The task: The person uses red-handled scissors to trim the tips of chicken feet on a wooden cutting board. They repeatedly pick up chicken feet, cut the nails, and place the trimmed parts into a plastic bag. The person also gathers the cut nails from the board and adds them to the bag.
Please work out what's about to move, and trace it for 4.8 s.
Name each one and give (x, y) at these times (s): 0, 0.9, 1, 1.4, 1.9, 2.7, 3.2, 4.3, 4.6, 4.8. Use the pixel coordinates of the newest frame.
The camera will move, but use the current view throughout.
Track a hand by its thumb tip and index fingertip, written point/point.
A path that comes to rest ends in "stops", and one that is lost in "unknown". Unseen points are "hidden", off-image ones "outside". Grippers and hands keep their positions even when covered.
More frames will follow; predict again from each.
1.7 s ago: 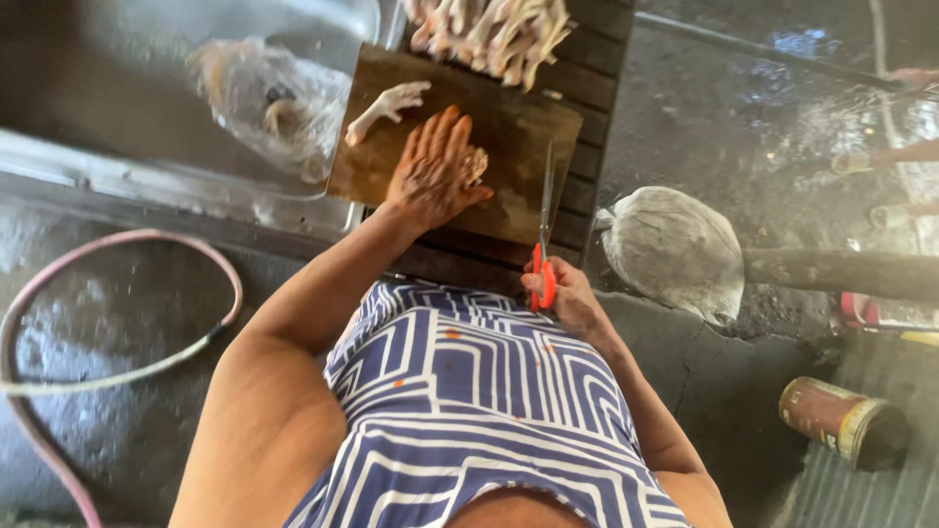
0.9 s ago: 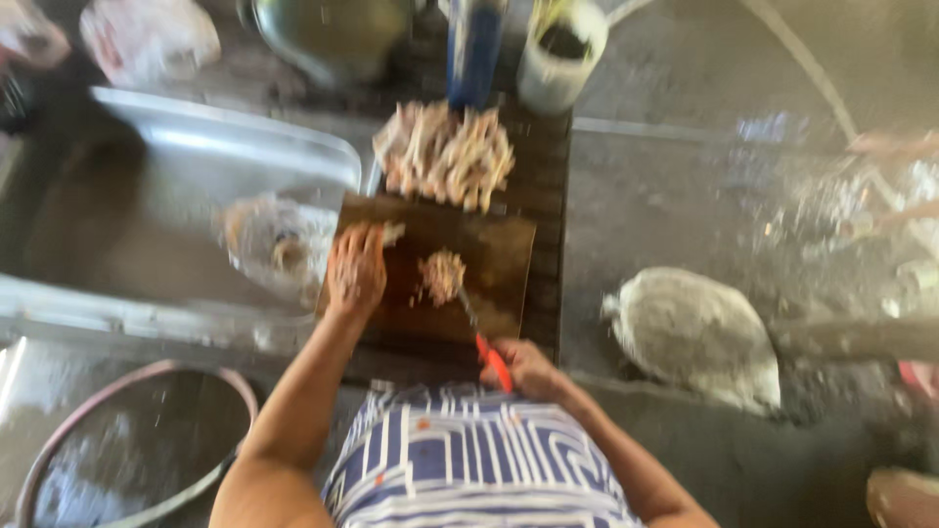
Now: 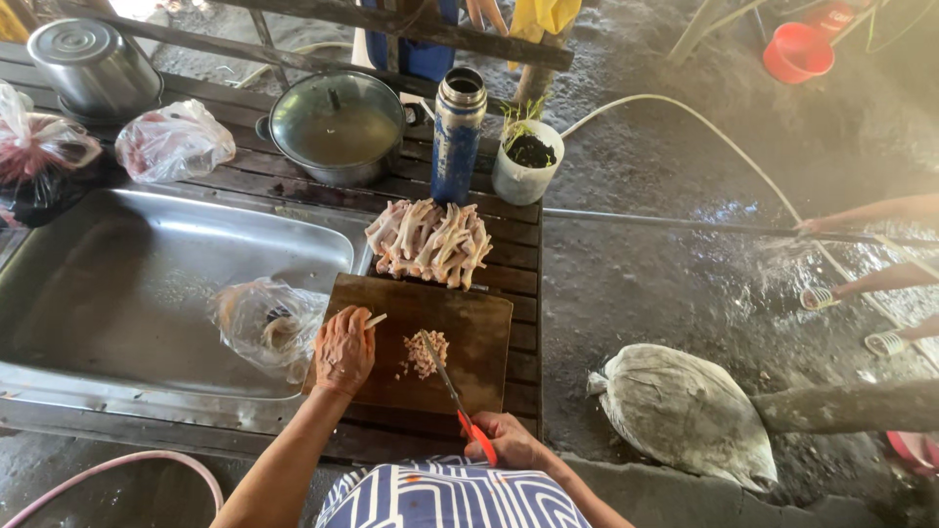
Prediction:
red-handled scissors: (458, 403) (461, 399) (461, 399) (459, 393) (459, 396) (459, 381) (453, 384) (465, 381) (472, 379) (477, 374)
single chicken foot: (357, 327) (357, 327) (357, 327) (357, 327) (357, 327) (363, 332) (376, 330) (379, 341) stops
left hand: (370, 328)/(363, 311) (367, 325)/(366, 310) (367, 323)/(366, 308) (363, 324)/(365, 303) (362, 322)/(363, 294) (376, 346)/(362, 323) (377, 341)/(371, 336) (342, 405)/(342, 400) (345, 407)/(346, 406) (335, 383)/(335, 379)
right hand: (469, 453)/(464, 440) (468, 444)/(467, 435) (470, 446)/(466, 433) (469, 439)/(464, 430) (466, 440)/(462, 428) (472, 422)/(468, 414) (473, 424)/(470, 417) (488, 415)/(486, 412) (491, 414)/(490, 411) (494, 411)/(492, 407)

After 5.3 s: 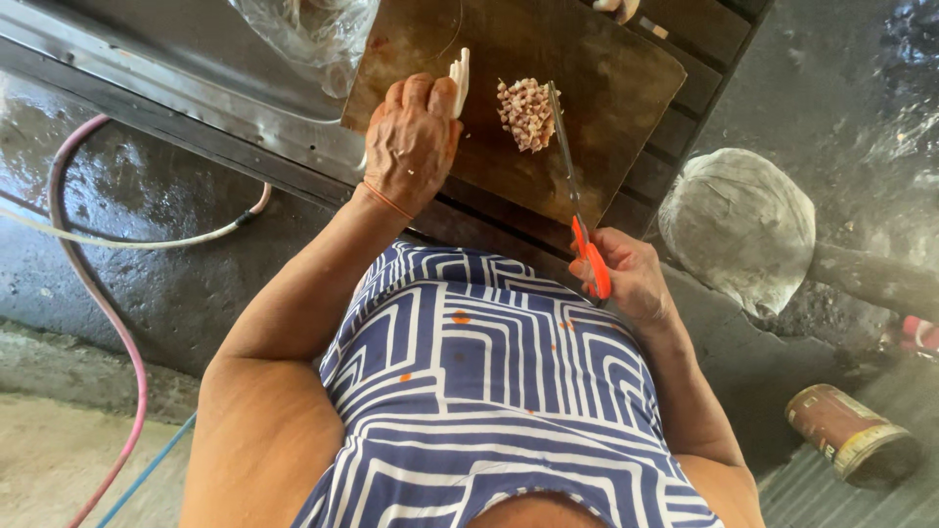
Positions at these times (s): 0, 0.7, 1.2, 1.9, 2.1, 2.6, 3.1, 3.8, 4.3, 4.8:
red-handled scissors: (574, 202) (553, 197) (549, 191) (547, 191) (576, 169) (552, 194) (586, 174) (576, 190) (545, 200) (545, 201)
single chicken foot: (452, 94) (442, 137) (463, 164) (464, 174) (459, 170) (460, 160) (438, 103) (439, 106) (443, 132) (451, 152)
left hand: (455, 122)/(448, 86) (451, 118)/(459, 105) (471, 134)/(485, 127) (479, 134)/(488, 138) (478, 134)/(485, 140) (482, 130)/(488, 127) (422, 90)/(420, 59) (450, 121)/(443, 84) (435, 112)/(453, 109) (461, 133)/(474, 143)
right hand: (575, 264)/(574, 250) (550, 267)/(567, 235) (539, 258)/(574, 212) (548, 249)/(571, 223) (557, 242)/(577, 221) (552, 258)/(570, 232) (573, 247)/(589, 228) (564, 258)/(582, 234) (546, 267)/(570, 232) (546, 259)/(571, 234)

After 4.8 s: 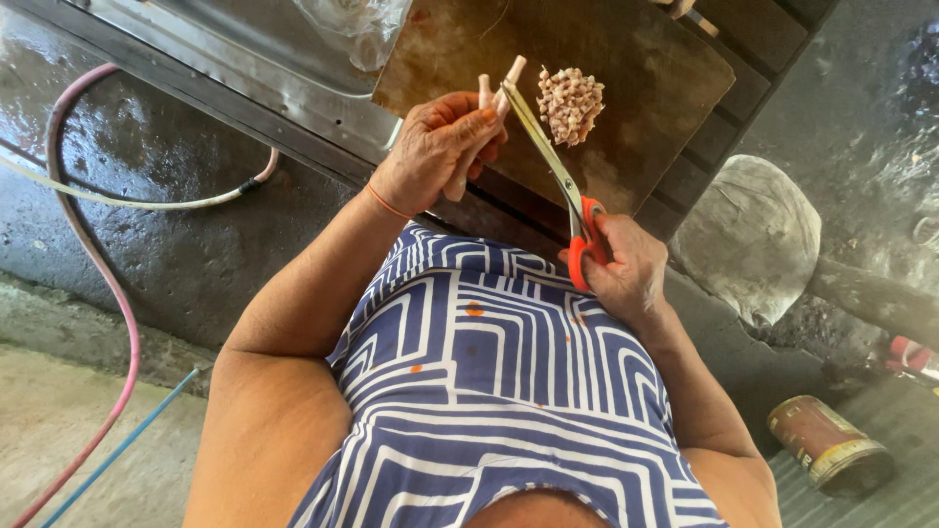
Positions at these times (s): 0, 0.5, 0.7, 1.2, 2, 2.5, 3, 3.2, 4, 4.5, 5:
single chicken foot: (478, 129) (477, 125) (472, 122) (464, 128) (484, 151) (486, 136) (490, 146) (499, 144) (509, 137) (507, 134) (537, 149)
left hand: (492, 109)/(502, 121) (488, 111)/(496, 121) (484, 107)/(494, 112) (483, 111)/(482, 121) (516, 151)/(529, 144) (517, 142)/(531, 136) (528, 150)/(531, 147) (536, 155)/(543, 154) (540, 146)/(541, 147) (533, 146)/(535, 149) (538, 135)/(537, 130)
right hand: (564, 248)/(593, 224) (557, 259)/(580, 227) (561, 261)/(581, 231) (558, 263)/(586, 225) (543, 264)/(591, 204) (545, 255)/(588, 230) (537, 265)/(591, 238) (540, 258)/(590, 230) (555, 249)/(581, 224) (547, 260)/(577, 245) (558, 255)/(578, 246)

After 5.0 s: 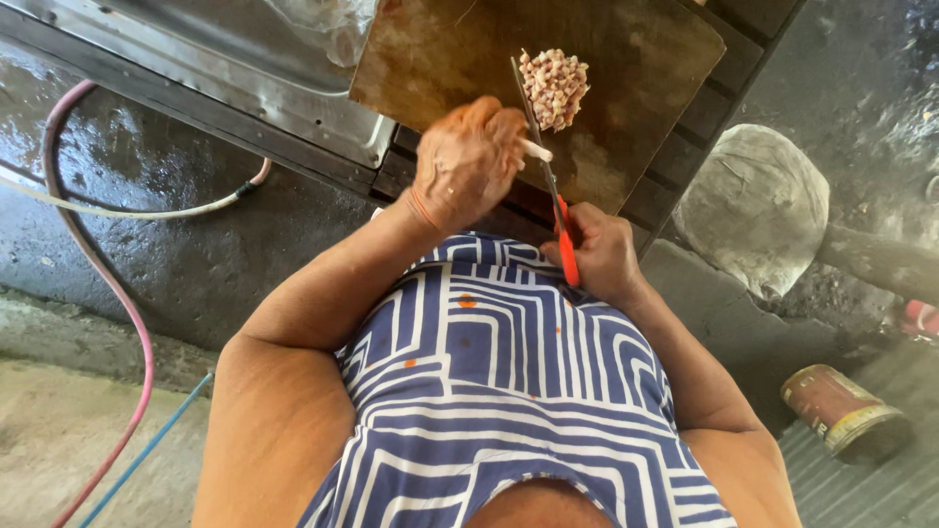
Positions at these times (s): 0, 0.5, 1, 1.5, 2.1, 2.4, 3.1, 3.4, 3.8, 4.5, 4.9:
red-handled scissors: (552, 185) (555, 175) (559, 168) (550, 178) (547, 190) (548, 198) (581, 205) (581, 206) (579, 215) (580, 225) (580, 211)
single chicken foot: (511, 144) (424, 81) (429, 72) (424, 70) (411, 87) (397, 115) (429, 142) stops
clear plastic bag: (327, 22) (327, 22) (327, 22) (327, 22) (327, 22) (327, 22) (327, 22) (330, 13) (357, 36) (290, 9) (295, 24)
left hand: (511, 130)/(510, 124) (450, 66)/(459, 65) (442, 65)/(439, 39) (458, 85)/(446, 30) (455, 98)/(442, 39) (469, 124)/(450, 59) (364, 47)/(365, 18) outside outside outside (382, 115)/(391, 104)
right hand: (544, 249)/(563, 238) (543, 257)/(542, 221) (535, 249)/(549, 206) (542, 246)/(541, 219) (539, 244)/(539, 223) (547, 246)/(543, 227) (574, 253)/(568, 230) (573, 257)/(569, 233) (574, 267)/(570, 246) stops

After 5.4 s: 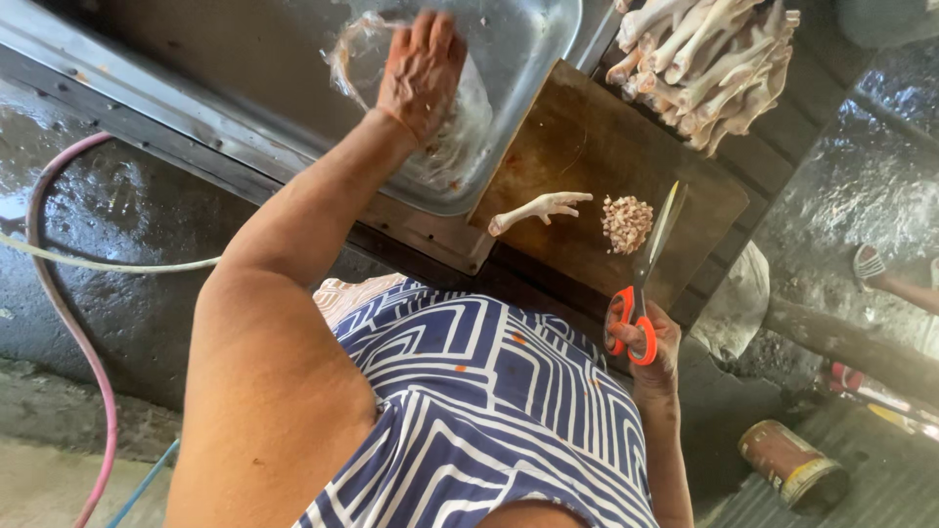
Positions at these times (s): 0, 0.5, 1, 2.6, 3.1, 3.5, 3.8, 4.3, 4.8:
red-handled scissors: (641, 279) (639, 276) (641, 268) (660, 240) stops
single chicken foot: (541, 207) (541, 207) (541, 207) (538, 197) (535, 196) (544, 185) (552, 114) (507, 93) (463, 123)
clear plastic bag: (425, 103) (446, 95) (500, 97) (480, 101) (475, 104) (485, 105) (497, 107) (463, 96) (436, 112)
left hand: (443, 71)/(452, 52) (515, 64)/(514, 61) (480, 57)/(492, 45) (454, 51)/(447, 49) (472, 46)/(465, 48) unknown
right hand: (618, 326)/(616, 307) (619, 325)/(614, 305) (607, 319)/(621, 292) (548, 227)/(536, 197) (545, 210)/(545, 193) (549, 200)/(549, 185) (520, 143)/(524, 113) (484, 95)/(492, 62) (501, 138)/(501, 99)

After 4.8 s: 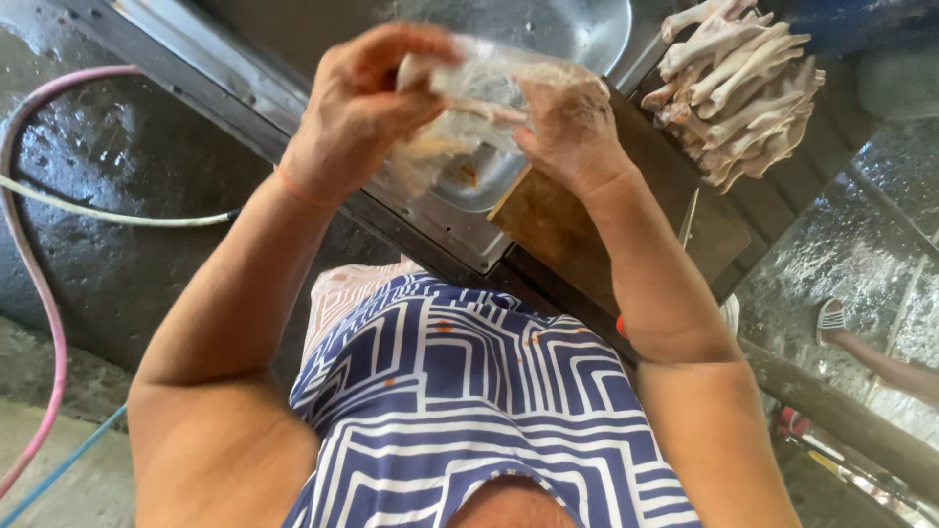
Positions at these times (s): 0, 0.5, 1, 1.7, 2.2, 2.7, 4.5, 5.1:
single chicken foot: (487, 111) (498, 125) (514, 139) (495, 139) (493, 135) (489, 138) hidden hidden
clear plastic bag: (477, 110) (487, 157) (490, 155) (509, 136) (506, 131) (500, 135) (481, 147) (452, 165)
handful of chicken feet: hidden hidden hidden (763, 134) (756, 130) (771, 140) (491, 135) (461, 158)
handful of chicken feet: hidden hidden hidden hidden hidden hidden (729, 83) (548, 168)
left hand: (435, 94)/(441, 75) (430, 161)/(432, 117) (423, 172)/(446, 144) (433, 165)/(463, 130) (430, 165)/(458, 129) (429, 166)/(458, 126) (417, 170)/(445, 121) (400, 177)/(415, 122)
right hand: (523, 130)/(528, 87) (540, 151)/(528, 99) (553, 154)/(555, 132) (713, 153)/(757, 71) (709, 140)/(731, 114) (732, 139)/(749, 127) (714, 76)/(704, 67) (504, 164)/(536, 125)

